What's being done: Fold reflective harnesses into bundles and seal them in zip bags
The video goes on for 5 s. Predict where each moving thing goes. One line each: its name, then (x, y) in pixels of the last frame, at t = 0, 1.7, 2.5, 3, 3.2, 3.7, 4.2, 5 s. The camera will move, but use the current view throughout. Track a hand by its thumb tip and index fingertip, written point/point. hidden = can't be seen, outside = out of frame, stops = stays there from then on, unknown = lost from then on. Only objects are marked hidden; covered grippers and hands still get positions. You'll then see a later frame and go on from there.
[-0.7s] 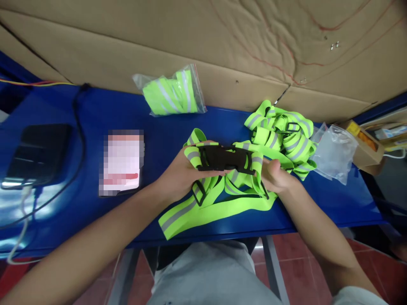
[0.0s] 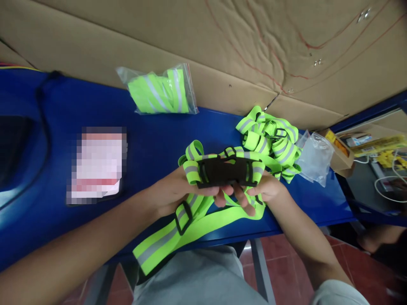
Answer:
neon green reflective harness with black buckle: (213, 188) (205, 190) (205, 156) (233, 163) (232, 185) (217, 192) (218, 196) (221, 188)
left hand: (226, 191)/(229, 181) (217, 174)/(211, 144) (228, 192)/(233, 169) (259, 189)/(267, 182) (247, 203)/(256, 196) (230, 194)/(239, 190) (233, 203)/(241, 201) (218, 155)/(241, 166)
right hand: (252, 191)/(238, 194) (204, 175)/(214, 148) (217, 121)/(225, 93) (239, 128)/(243, 99) (238, 147)/(248, 133) (234, 185)/(214, 169) (231, 178)/(225, 154) (237, 179)/(228, 163)

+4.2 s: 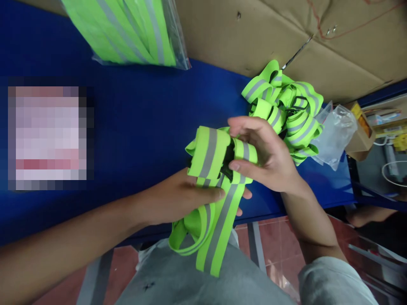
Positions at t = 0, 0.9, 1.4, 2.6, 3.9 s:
neon green reflective harness with black buckle: (215, 186) (220, 178) (225, 170) (386, 178) (245, 143)
left hand: (234, 195)/(244, 190) (216, 129)/(249, 147) (229, 161)/(232, 160) (227, 248)/(229, 234) (196, 219)/(208, 201)
right hand: (233, 162)/(227, 128) (242, 164)/(231, 143) unknown

